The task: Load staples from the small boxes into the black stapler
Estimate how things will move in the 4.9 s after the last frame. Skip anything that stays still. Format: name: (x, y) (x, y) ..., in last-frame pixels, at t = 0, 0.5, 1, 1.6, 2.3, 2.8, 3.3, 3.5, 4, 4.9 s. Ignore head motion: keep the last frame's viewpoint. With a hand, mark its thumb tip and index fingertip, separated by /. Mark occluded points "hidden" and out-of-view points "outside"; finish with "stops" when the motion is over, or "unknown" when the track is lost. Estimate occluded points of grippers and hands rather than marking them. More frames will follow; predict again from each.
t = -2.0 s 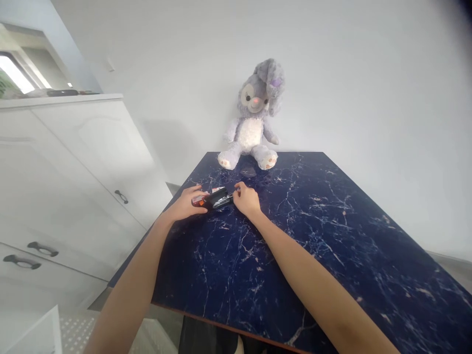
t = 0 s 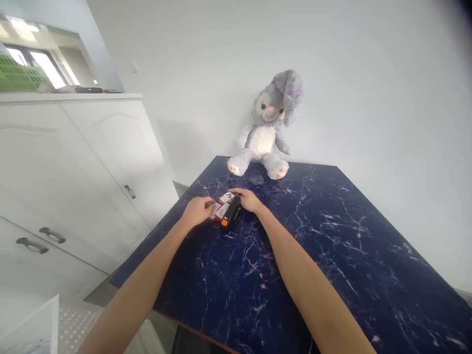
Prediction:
white box with black picture: (226, 198) (228, 196) (240, 193) (258, 187) (224, 203) (223, 199) stops
smaller red-edged staple box: (215, 208) (224, 207) (212, 202) (208, 199) hidden hidden hidden hidden hidden hidden
red and white staple box: hidden hidden (212, 212) (212, 212) (212, 212) (212, 212) (212, 212) (212, 212) (213, 212) (267, 236)
left hand: (214, 205)/(216, 204) (223, 213)/(227, 204) (211, 202)/(211, 196) (211, 198)/(213, 196) (217, 200)/(217, 203) (220, 201)/(219, 201) (212, 203)/(216, 199) (212, 206)/(216, 198) (210, 212)/(215, 202) (263, 249)/(270, 235)
right hand: (237, 200)/(228, 193) (236, 201)/(231, 193) (242, 197)/(243, 193) (255, 192)/(266, 184) (241, 198)/(240, 190) (235, 201)/(236, 196) (252, 194)/(245, 196) (242, 207)/(234, 203) (245, 212)/(239, 207) (277, 192)/(266, 187)

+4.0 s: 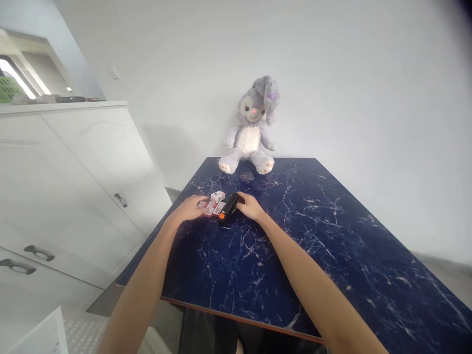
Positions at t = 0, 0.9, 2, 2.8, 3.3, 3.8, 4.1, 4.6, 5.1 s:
black stapler: (229, 206) (232, 205) (263, 223) (265, 221) (269, 222) (269, 221) (270, 218) (272, 215) (275, 215)
white box with black picture: (218, 197) (218, 197) (259, 209) (263, 214) (266, 216) (266, 214) (265, 211) stops
red and white staple box: (218, 207) (218, 207) (273, 235) (280, 238) (278, 241) (276, 239) stops
red and white staple box: (209, 208) (260, 222) (255, 249) (255, 249) (260, 241) (261, 239) (266, 237) (279, 235) (279, 235)
left hand: (207, 209)/(210, 200) (257, 233)/(262, 221) (255, 213)/(260, 206) (259, 238)/(265, 211) (256, 251)/(260, 208) (260, 235)/(261, 214) (259, 233)/(261, 212) (257, 224)/(256, 214) (251, 217)/(253, 213)
right hand: (239, 205)/(233, 201) (265, 184)/(255, 181) (273, 249)/(272, 201) (281, 222)/(268, 214) (287, 250)/(275, 206) (284, 247)/(274, 207) (284, 241)/(274, 206) (284, 222)/(284, 221) (281, 226)/(282, 223)

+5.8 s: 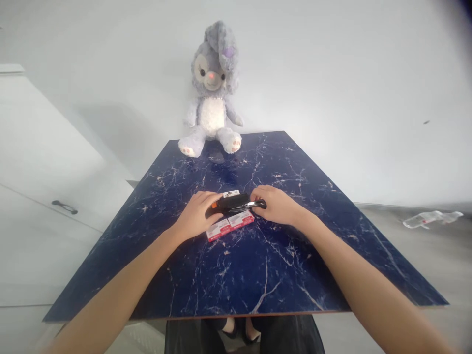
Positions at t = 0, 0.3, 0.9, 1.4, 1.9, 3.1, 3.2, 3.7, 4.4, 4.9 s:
red and white staple box: (241, 219) (241, 219) (244, 217) (236, 207) (229, 204) (220, 198) (222, 200) (220, 198) (218, 200) (226, 199)
left hand: (221, 212)/(224, 196) (220, 220)/(217, 217) (212, 209)/(215, 209) (224, 207)/(229, 200) (216, 202)/(215, 194) (213, 199)/(211, 191) (216, 201)/(217, 194) (212, 200)/(215, 194) (211, 200)/(214, 193) (213, 204)/(219, 194)
right hand: (257, 207)/(254, 204) (259, 205)/(261, 204) (242, 226)/(242, 216) (237, 217)/(232, 203) (240, 215)/(233, 197) (245, 202)/(244, 200) (247, 203)/(245, 200) (268, 178)/(270, 180) (250, 200)/(239, 197) (250, 197)/(239, 193)

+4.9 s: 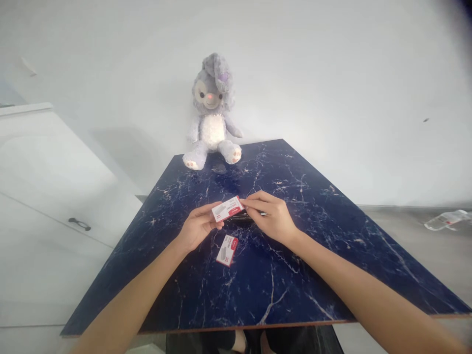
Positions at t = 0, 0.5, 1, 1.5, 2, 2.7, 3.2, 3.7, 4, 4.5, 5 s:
red and white staple box: (227, 208) (229, 208) (229, 229) (224, 229) stops
left hand: (216, 214)/(221, 204) (220, 216)/(225, 204) (225, 225)/(228, 222) (214, 210)/(214, 212) (214, 210)/(215, 211) (220, 219)/(221, 205) (220, 218)/(221, 206) (221, 217)/(222, 205) (220, 217)/(221, 203) (220, 217)/(223, 206) (226, 217)/(224, 204)
right hand: (249, 205)/(238, 202) (248, 203)/(242, 199) (258, 198)/(257, 197) (258, 215)/(253, 213) (257, 216)/(253, 213) (269, 207)/(266, 207) (264, 209)/(263, 208) (255, 209)/(259, 212) (253, 210)/(255, 213) (253, 207)/(254, 212) (255, 201)/(254, 205)

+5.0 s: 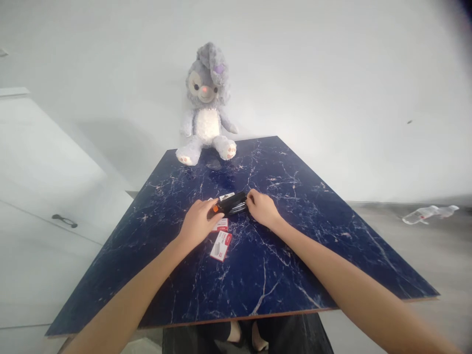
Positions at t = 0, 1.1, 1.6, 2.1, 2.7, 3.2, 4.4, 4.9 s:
black stapler: (231, 204) (241, 212) (239, 217) stops
smaller red-edged staple box: (208, 204) (208, 204) (208, 204) (208, 204) (208, 204) (208, 204) (211, 211) (230, 225)
red and white staple box: (221, 225) (222, 213) (225, 225) (222, 232) (222, 232) hidden hidden hidden
red and white staple box: (221, 246) (221, 246) (221, 246) (217, 278) (224, 232) (228, 229) (232, 240) (232, 240)
left hand: (221, 213)/(219, 200) (222, 230)/(224, 210) (228, 237)/(231, 215) (210, 286)/(220, 255) (227, 244)/(227, 225) (234, 244)/(238, 215) (216, 219)/(214, 203) (233, 244)/(232, 205)
right hand: (249, 198)/(248, 201) (251, 207)/(241, 205) (246, 209)/(242, 211) stops

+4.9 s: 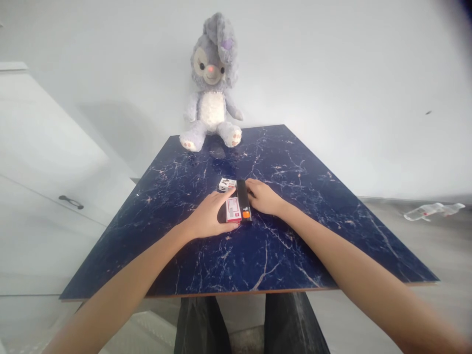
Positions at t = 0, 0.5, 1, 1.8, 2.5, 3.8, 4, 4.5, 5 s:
black stapler: (243, 200) (244, 201) (244, 199) (245, 201) (244, 201) (295, 161) (294, 165) stops
white box with black picture: (227, 185) (227, 185) (227, 184) (230, 193) (231, 192) (275, 165) (281, 161) stops
smaller red-edged staple box: (233, 207) (233, 209) (234, 208) (234, 208) (234, 209) (280, 174) (286, 170) stops
red and white staple box: (234, 220) (234, 220) (234, 220) (234, 220) (237, 223) (283, 183) (288, 179) stops
left hand: (236, 225)/(236, 188) (237, 227)/(238, 189) (220, 185)/(225, 174) (221, 191)/(229, 189) (236, 231)/(231, 182) unknown
right hand: (249, 194)/(243, 195) (248, 193)/(242, 194) (248, 192)/(242, 194) (250, 192)/(239, 185) (251, 187)/(249, 192) (294, 157)/(294, 165) (305, 154)/(305, 156) (247, 180)/(239, 179) (255, 174)/(247, 173)

